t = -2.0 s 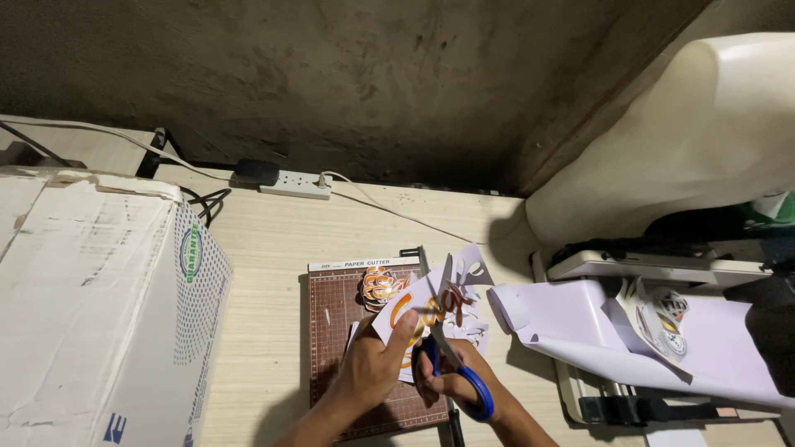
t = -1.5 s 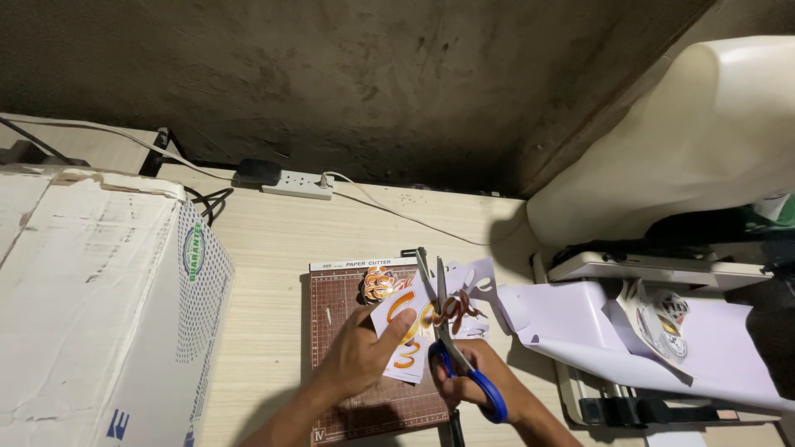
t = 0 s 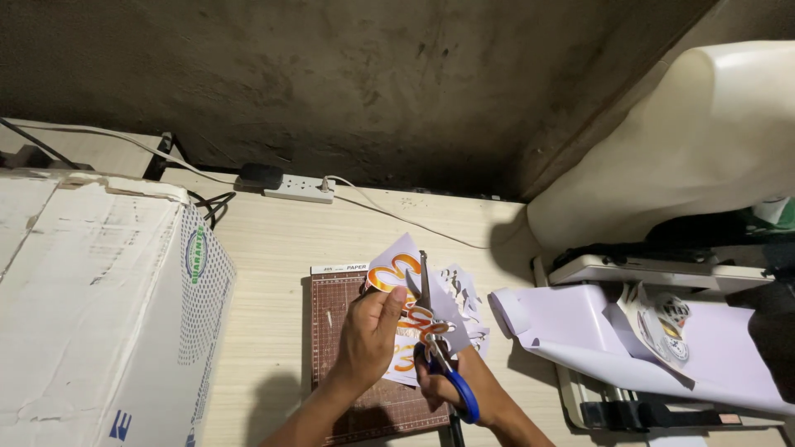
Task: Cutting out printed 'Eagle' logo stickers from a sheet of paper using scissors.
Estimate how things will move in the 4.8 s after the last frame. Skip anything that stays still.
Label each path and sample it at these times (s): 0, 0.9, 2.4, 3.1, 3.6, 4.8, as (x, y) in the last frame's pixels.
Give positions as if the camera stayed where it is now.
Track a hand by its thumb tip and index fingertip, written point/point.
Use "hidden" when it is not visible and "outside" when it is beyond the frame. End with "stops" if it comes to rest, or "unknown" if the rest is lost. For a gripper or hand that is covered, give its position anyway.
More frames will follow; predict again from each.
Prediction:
blue-handled scissors: (436, 344) (455, 350) (457, 368) (446, 366) (439, 365) (439, 355)
paper sheet with orange Eagle logo: (410, 296) (420, 299) (386, 274) (384, 281) (387, 293) (413, 319)
left hand: (399, 289)/(405, 310) (409, 296)/(382, 329) (372, 263)/(363, 276) (371, 260)/(357, 276) (376, 274)/(364, 296) (406, 300)/(388, 330)
right hand: (425, 382)/(427, 375) (457, 390)/(460, 385) (466, 427)/(463, 419) (463, 424)/(457, 417) (448, 412)/(451, 409) (440, 395)/(447, 397)

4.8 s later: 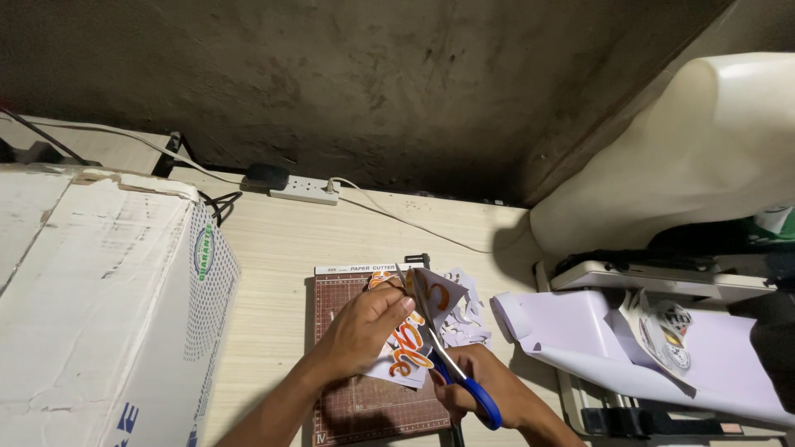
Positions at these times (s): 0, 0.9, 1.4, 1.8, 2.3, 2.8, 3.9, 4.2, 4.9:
paper sheet with orange Eagle logo: (416, 319) (418, 323) (425, 330) (426, 331) (431, 331) (433, 334) (433, 336) (430, 336) (437, 341)
left hand: (410, 300)/(392, 330) (409, 294)/(398, 310) (417, 307)/(406, 326) (418, 312)/(408, 326) (419, 311)/(411, 326) (419, 310)/(410, 325) (424, 312)/(413, 330) (417, 309)/(407, 320) (417, 308)/(411, 316)
right hand: (443, 395)/(450, 397) (443, 398)/(450, 398) (432, 404)/(432, 395) (441, 409)/(436, 398) (431, 407)/(426, 403) (442, 410)/(432, 404) (440, 411)/(438, 410) (436, 416)/(440, 419) (424, 409)/(415, 398)

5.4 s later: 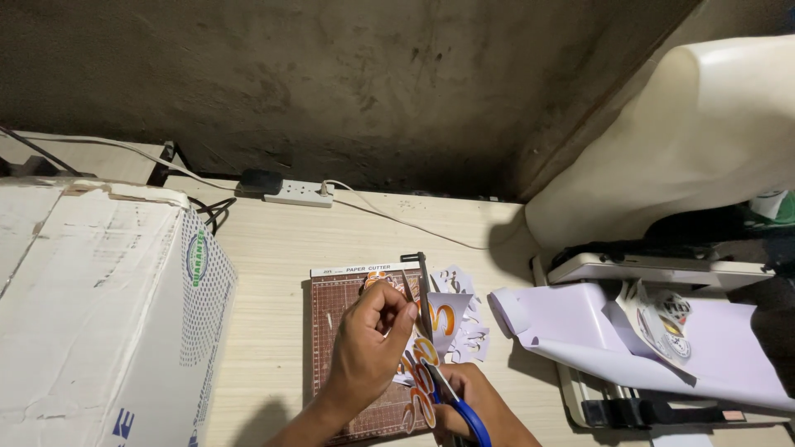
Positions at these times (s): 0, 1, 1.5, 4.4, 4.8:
paper sheet with orange Eagle logo: (434, 339) (437, 339) (443, 336) (432, 315) (426, 312)
left hand: (413, 309)/(404, 320) (417, 316)/(408, 328) (419, 316)/(412, 326) (411, 323)/(399, 340) (416, 332)/(409, 347)
right hand: (424, 410)/(421, 408) (427, 408)/(426, 405) (428, 409)/(437, 407) unknown

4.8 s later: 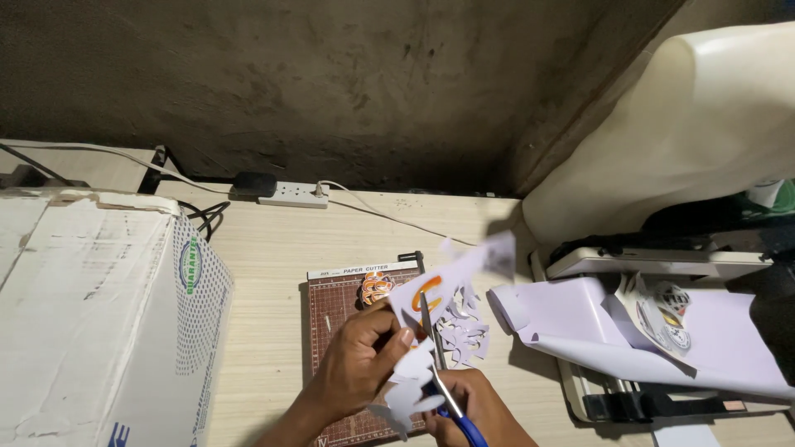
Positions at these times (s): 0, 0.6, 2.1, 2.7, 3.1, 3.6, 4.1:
blue-handled scissors: (440, 380) (438, 377) (439, 376) (444, 378) (445, 378) (448, 377) (454, 370)
paper sheet with orange Eagle logo: (420, 313) (415, 310) (417, 317) (422, 324) (423, 324) (424, 326) (421, 331)
left hand: (410, 334)/(403, 349) (410, 362)/(414, 345) (416, 326)/(433, 332) (423, 334)/(438, 333) (421, 337)/(438, 332) (419, 336)/(434, 312) (414, 331)/(434, 305)
right hand: (432, 426)/(429, 421) (434, 422)/(439, 424) (427, 425)/(428, 419) (425, 411)/(416, 398) (416, 403)/(412, 405) (425, 412)/(422, 401) (453, 419)/(453, 413)

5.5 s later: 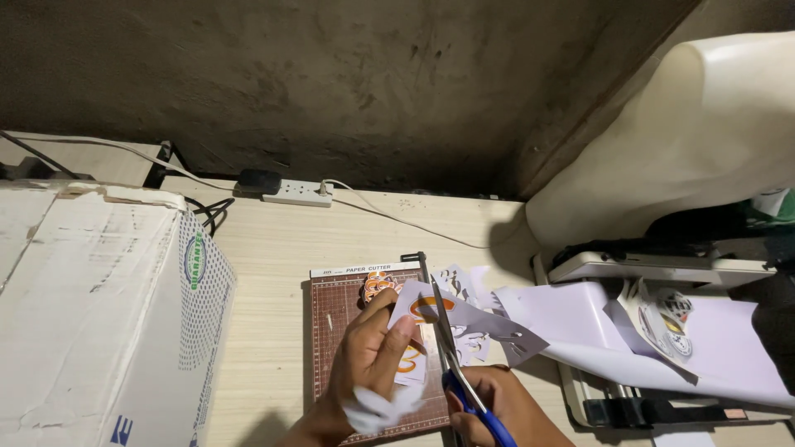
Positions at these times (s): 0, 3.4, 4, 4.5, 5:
paper sheet with orange Eagle logo: (425, 313) (456, 346) stops
left hand: (407, 318)/(417, 334) (433, 338)/(415, 375) (418, 315)/(412, 344) (428, 330)/(432, 343) (418, 318)/(419, 322)

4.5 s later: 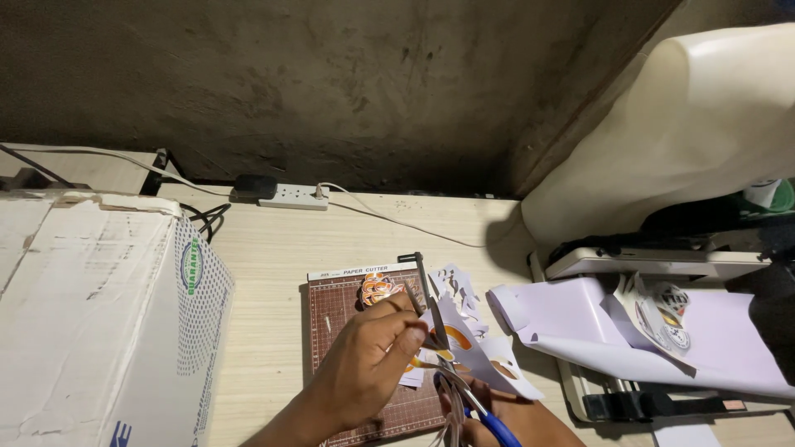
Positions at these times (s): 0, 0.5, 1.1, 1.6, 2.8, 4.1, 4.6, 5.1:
blue-handled scissors: hidden hidden (447, 366) (444, 377) (443, 385) (448, 356) (450, 366) (448, 368)
paper sheet with orange Eagle logo: (456, 344) (453, 340) (445, 323) (446, 321) (442, 324) (435, 313) stops
left hand: (421, 331)/(426, 343) (412, 319)/(413, 323) (419, 327)/(412, 341) (424, 342)/(439, 344) (428, 335)/(414, 350) (433, 349)/(417, 322) (400, 302)/(399, 320) (424, 307)/(419, 314)

